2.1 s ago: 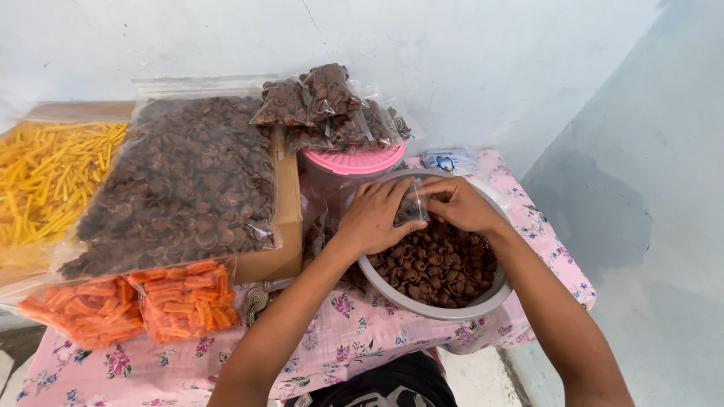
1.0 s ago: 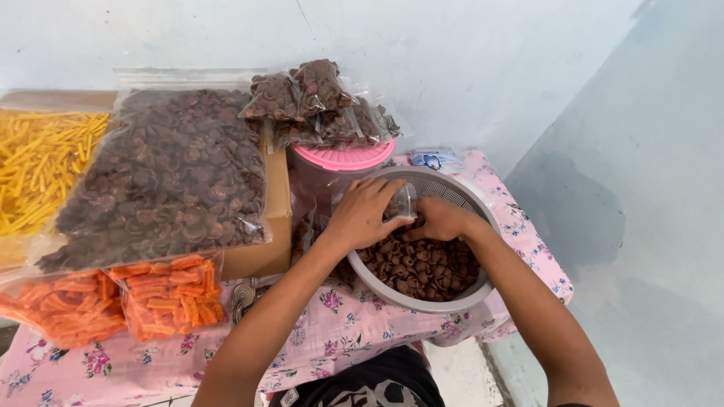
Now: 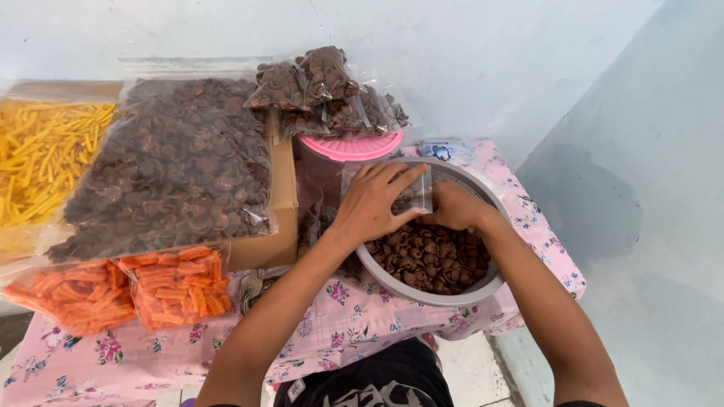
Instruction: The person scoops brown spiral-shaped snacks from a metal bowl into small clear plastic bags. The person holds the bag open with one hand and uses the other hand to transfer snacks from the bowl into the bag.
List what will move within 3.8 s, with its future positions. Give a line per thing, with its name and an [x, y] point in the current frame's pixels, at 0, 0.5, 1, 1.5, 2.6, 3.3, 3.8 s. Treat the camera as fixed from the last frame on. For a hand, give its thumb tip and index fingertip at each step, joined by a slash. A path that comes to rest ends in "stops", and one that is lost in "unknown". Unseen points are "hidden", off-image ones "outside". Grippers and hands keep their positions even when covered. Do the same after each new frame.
right hand: [419, 220]/[421, 209] [420, 223]/[429, 215] [427, 181]/[424, 172] [418, 188]/[418, 176] [415, 195]/[416, 179] [418, 190]/[414, 176] [420, 178]/[413, 176]

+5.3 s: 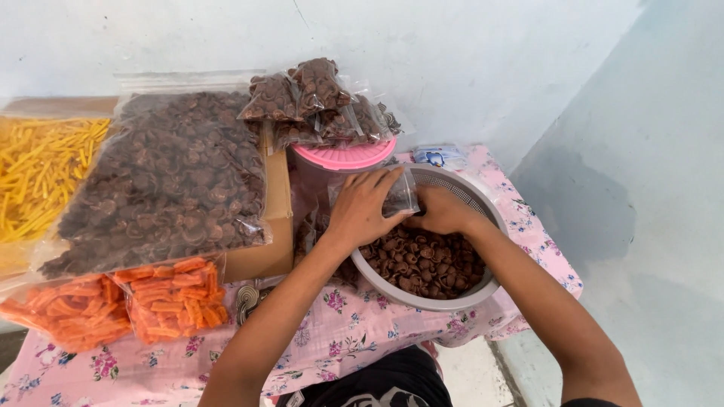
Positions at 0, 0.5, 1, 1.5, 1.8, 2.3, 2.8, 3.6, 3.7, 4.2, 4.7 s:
right hand: [404, 223]/[408, 203] [406, 227]/[410, 212] [408, 225]/[409, 211] [408, 223]/[416, 216] [415, 209]/[412, 202] [419, 208]/[413, 198] [414, 211]/[415, 203] [405, 236]/[421, 222] [404, 234]/[422, 222] [417, 197]/[414, 186] [408, 198]/[410, 179]

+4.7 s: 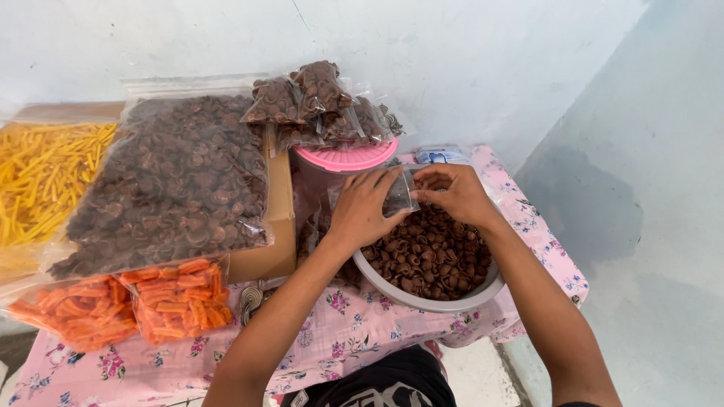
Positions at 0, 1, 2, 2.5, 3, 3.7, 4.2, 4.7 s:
small clear plastic bag: [385, 194] [385, 195] [388, 195] [400, 186] [406, 188] [408, 194] [408, 192] [403, 186]
right hand: [410, 197]/[412, 179] [408, 194]/[407, 178] [408, 196]/[402, 200] [425, 179]/[423, 183] [451, 156]/[444, 162] [412, 230]/[412, 210] [418, 205]/[414, 190] [436, 163]/[440, 151]

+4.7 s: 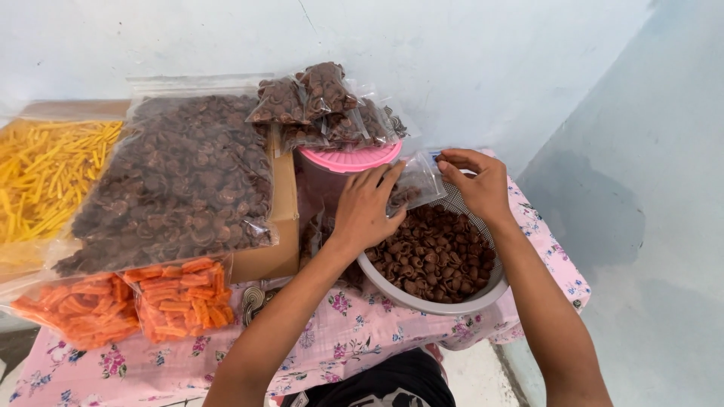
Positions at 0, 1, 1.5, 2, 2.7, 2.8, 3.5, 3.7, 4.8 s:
right hand: [439, 165]/[443, 153] [437, 169]/[438, 156] [449, 158]/[443, 153] [467, 147]/[448, 158] [417, 232]/[419, 221] [418, 234]/[419, 223] [419, 227]/[418, 222] [416, 218]/[417, 208] [419, 204]/[416, 188]

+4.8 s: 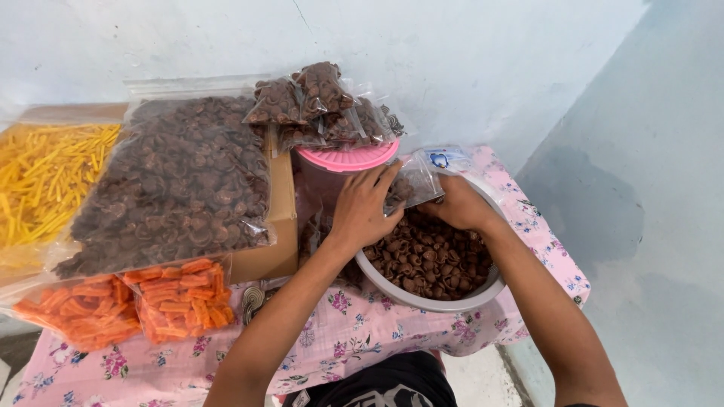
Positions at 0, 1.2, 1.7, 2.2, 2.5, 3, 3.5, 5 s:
right hand: [416, 202]/[413, 186] [437, 166]/[434, 155] [436, 163]/[439, 158] [440, 155]/[437, 161] [446, 153]/[444, 157] [458, 149]/[456, 147] [433, 163]/[426, 162] [407, 223]/[402, 194]

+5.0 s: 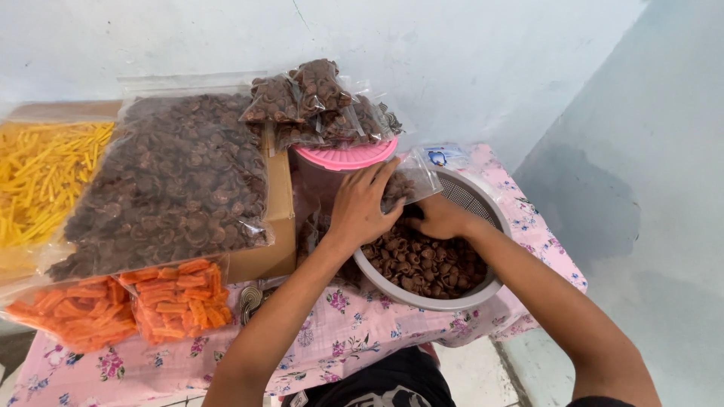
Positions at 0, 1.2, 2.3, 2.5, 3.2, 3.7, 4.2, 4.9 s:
right hand: [406, 221]/[401, 193] [406, 231]/[396, 199] [389, 234]/[381, 202] [390, 236]/[383, 197] [401, 231]/[389, 197] [407, 218]/[399, 183] [406, 228]/[398, 190] [411, 214]/[405, 184]

